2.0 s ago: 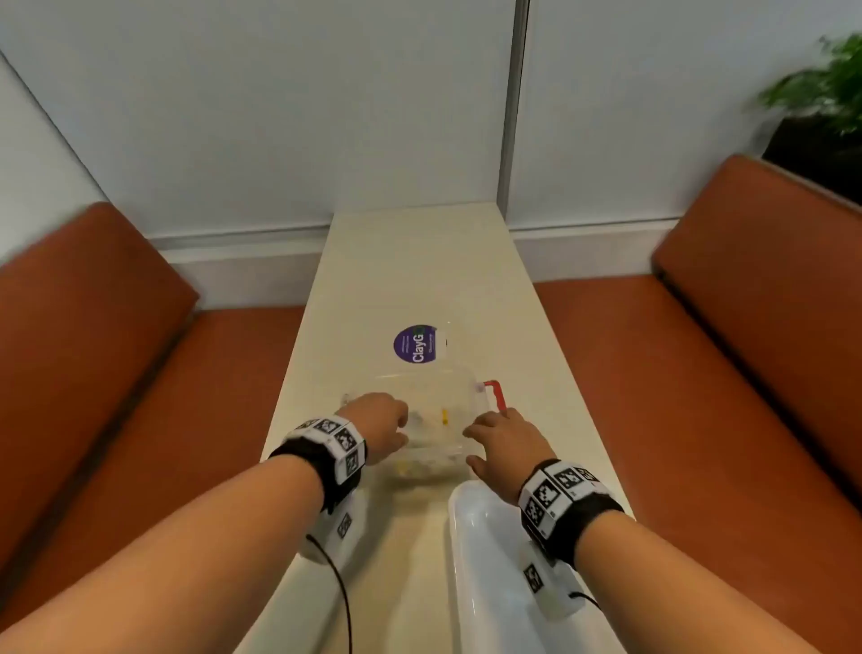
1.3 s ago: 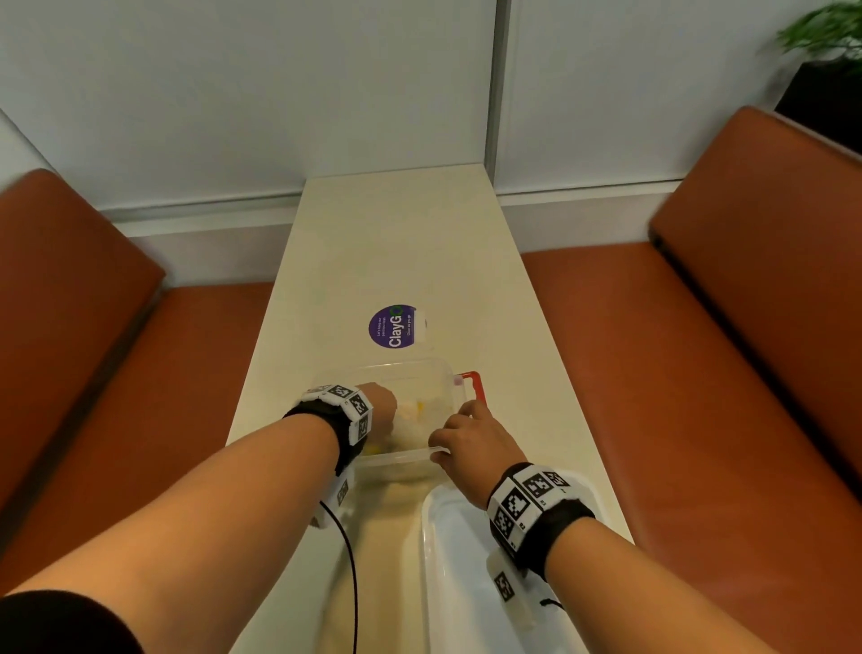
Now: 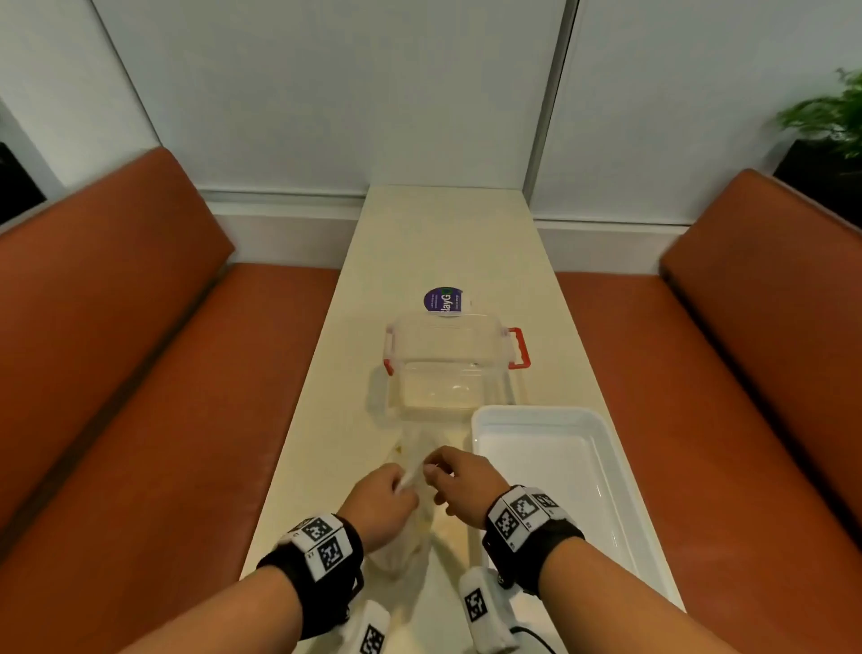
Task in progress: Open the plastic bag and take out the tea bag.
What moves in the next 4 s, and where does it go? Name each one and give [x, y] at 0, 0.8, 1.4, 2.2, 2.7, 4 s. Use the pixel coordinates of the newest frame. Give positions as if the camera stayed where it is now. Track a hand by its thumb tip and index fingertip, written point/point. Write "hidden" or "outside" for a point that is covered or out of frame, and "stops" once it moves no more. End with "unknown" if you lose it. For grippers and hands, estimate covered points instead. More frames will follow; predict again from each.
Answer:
clear plastic bag of tea bags: [407, 519] [426, 526] [423, 497] [405, 500] [400, 498] [367, 481]
left hand: [412, 490]/[405, 497] [453, 462]/[430, 475] [413, 435]/[402, 436] [341, 462]/[339, 456] [348, 446]/[345, 475] [317, 472]/[338, 475]
right hand: [426, 464]/[423, 467] [453, 464]/[439, 473] [456, 442]/[454, 461] [472, 469]/[482, 450] [414, 466]/[425, 408] [412, 434]/[409, 447]

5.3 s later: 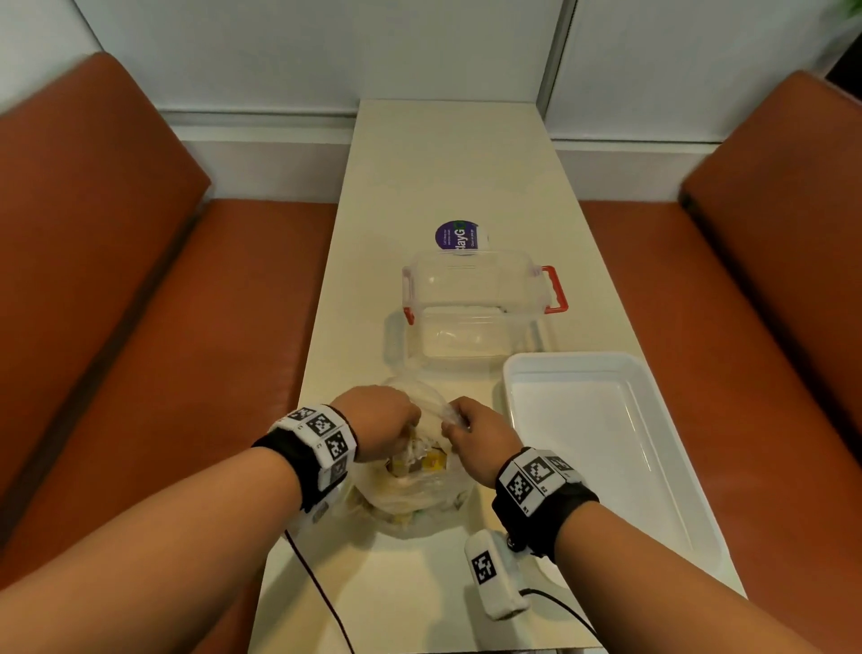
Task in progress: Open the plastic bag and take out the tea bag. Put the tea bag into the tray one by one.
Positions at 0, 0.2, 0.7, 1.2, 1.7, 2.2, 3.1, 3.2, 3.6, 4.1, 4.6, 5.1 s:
clear plastic bag of tea bags: [414, 472] [412, 471] [447, 468] stops
tea bag with yellow tag: hidden [402, 425] [439, 394] [447, 387] [455, 370] [482, 358] [539, 375] stops
left hand: [406, 432]/[411, 425] [401, 418]/[403, 408] [434, 401]/[428, 370] [438, 389]/[458, 387] [456, 392]/[463, 391] [440, 362]/[441, 347] [434, 399]/[441, 396] [433, 400]/[440, 397] [431, 406]/[437, 402] [434, 407]/[441, 403] stops
right hand: [445, 420]/[443, 419] [445, 413]/[446, 399] [429, 421]/[427, 412] [435, 405]/[431, 398] [443, 353]/[446, 365] [464, 339]/[466, 348] [535, 376]/[527, 377] [532, 377]/[523, 377] [533, 379]/[523, 382] [530, 375]/[527, 379] stops

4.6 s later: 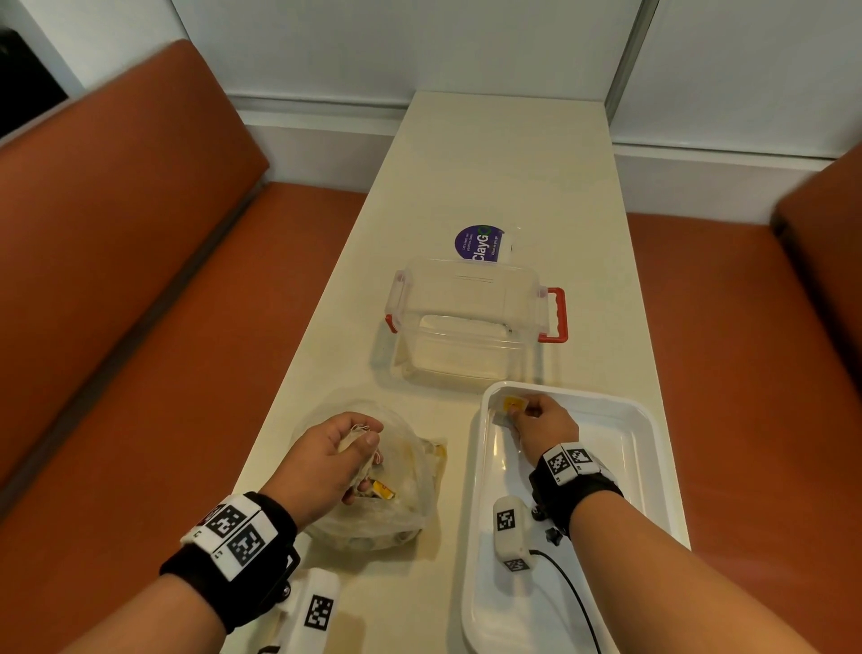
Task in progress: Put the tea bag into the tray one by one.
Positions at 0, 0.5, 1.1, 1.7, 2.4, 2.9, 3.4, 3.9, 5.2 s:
tea bag with yellow tag: hidden hidden hidden hidden [360, 448] [359, 441] [374, 421] [380, 403] [528, 403]
tea bag with yellow tag: hidden hidden hidden hidden hidden hidden [350, 436] [354, 420] [396, 410]
left hand: [376, 433]/[384, 429] [375, 433]/[384, 429] [368, 436]/[377, 433] [366, 435]/[376, 432] [312, 404]/[379, 418] [328, 390]/[388, 417] [336, 388]/[387, 407] [373, 427]/[381, 406] [398, 418]/[431, 402]
right hand: [516, 406]/[518, 406] [517, 408]/[517, 402] [514, 406]/[517, 404] [527, 417]/[536, 417] [363, 443]/[369, 427] [367, 424]/[365, 433] [388, 403]/[380, 406] [390, 377]/[381, 385] [540, 401]/[533, 396]

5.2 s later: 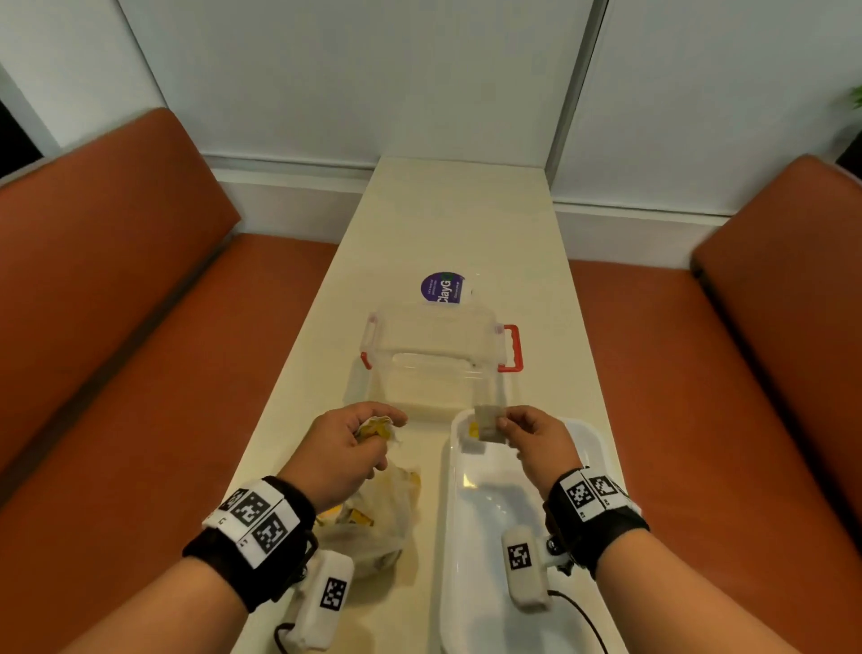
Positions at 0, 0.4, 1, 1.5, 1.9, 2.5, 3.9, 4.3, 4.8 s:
tea bag with yellow tag: [490, 423] [477, 449] [474, 448] [473, 448] [471, 446] [469, 447] hidden hidden [470, 438]
tea bag with yellow tag: [374, 432] [358, 453] [349, 457] [348, 465] [350, 468] [347, 463] [394, 465] [484, 469] [469, 459]
tea bag with yellow tag: hidden hidden hidden hidden hidden hidden [349, 448] [375, 459] [327, 470]
left hand: [376, 439]/[405, 423] [356, 465]/[384, 449] [349, 472]/[376, 455] [347, 483]/[375, 464] [349, 484]/[376, 466] [355, 482]/[370, 461] [392, 453]/[390, 445] [419, 460]/[413, 454] [366, 469]/[363, 462]
right hand: [501, 421]/[495, 417] [486, 448]/[481, 444] [484, 441]/[488, 432] [490, 446]/[495, 436] [486, 448]/[483, 447] [483, 442]/[489, 438] [403, 452]/[411, 454] [485, 458]/[484, 462] [478, 456]/[477, 462]

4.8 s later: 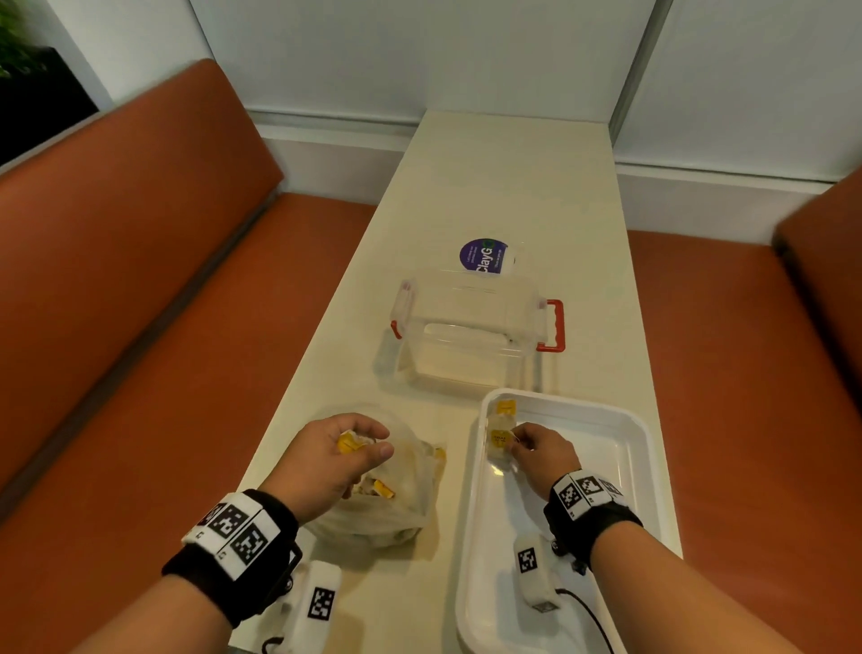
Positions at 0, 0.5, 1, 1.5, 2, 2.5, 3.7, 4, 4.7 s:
tea bag with yellow tag: [350, 442] [342, 440] [345, 451] [386, 455] [401, 428] [434, 411] [496, 455] [496, 453] hidden
tea bag with yellow tag: hidden hidden hidden hidden [372, 438] hidden [353, 454] [353, 455] [378, 448]
left hand: [390, 445]/[386, 437] [380, 441]/[374, 434] [325, 394]/[367, 437] [348, 392]/[413, 433] [358, 384]/[395, 417] [440, 420]/[448, 418] [387, 458]/[383, 440] [385, 459]/[382, 445] [390, 461]/[374, 375]
right hand: [510, 438]/[508, 444] [510, 435]/[509, 439] [511, 433]/[522, 426] [386, 444]/[387, 434] [406, 413]/[409, 415] [443, 408]/[441, 406] [511, 449]/[511, 451] [511, 446]/[512, 449] [386, 439]/[386, 439]

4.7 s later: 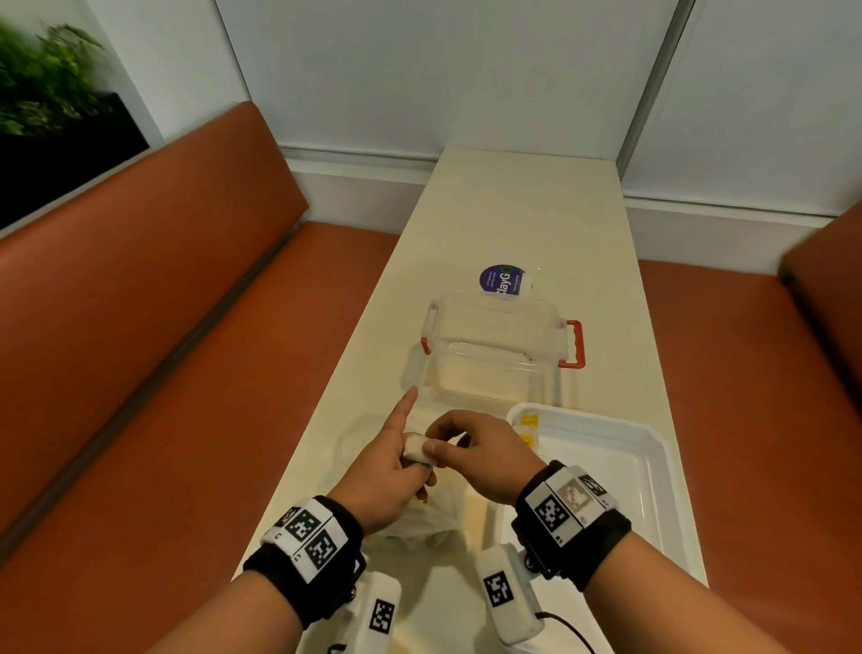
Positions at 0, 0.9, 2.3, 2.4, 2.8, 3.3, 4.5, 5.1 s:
clear plastic bag of tea bags: [420, 510] [420, 510] [420, 510] [420, 510] [402, 486] [410, 485] [406, 500] [406, 500]
tea bag with yellow tag: [418, 449] [471, 420] [517, 469] hidden hidden hidden hidden hidden
tea bag with yellow tag: hidden hidden hidden hidden hidden hidden [394, 455] [415, 426]
left hand: [428, 462]/[415, 382] [459, 439]/[464, 430] [385, 466]/[390, 464] [398, 492]/[397, 480] [398, 496]/[398, 491] [421, 486]/[420, 475] [397, 442]/[409, 432] [376, 406]/[374, 432]
right hand: [426, 440]/[425, 440] [478, 414]/[476, 417] [512, 447]/[521, 446] [471, 451]/[485, 450] [460, 471]/[463, 444] [459, 473]/[466, 443] [395, 430]/[404, 429] [423, 413]/[425, 422]

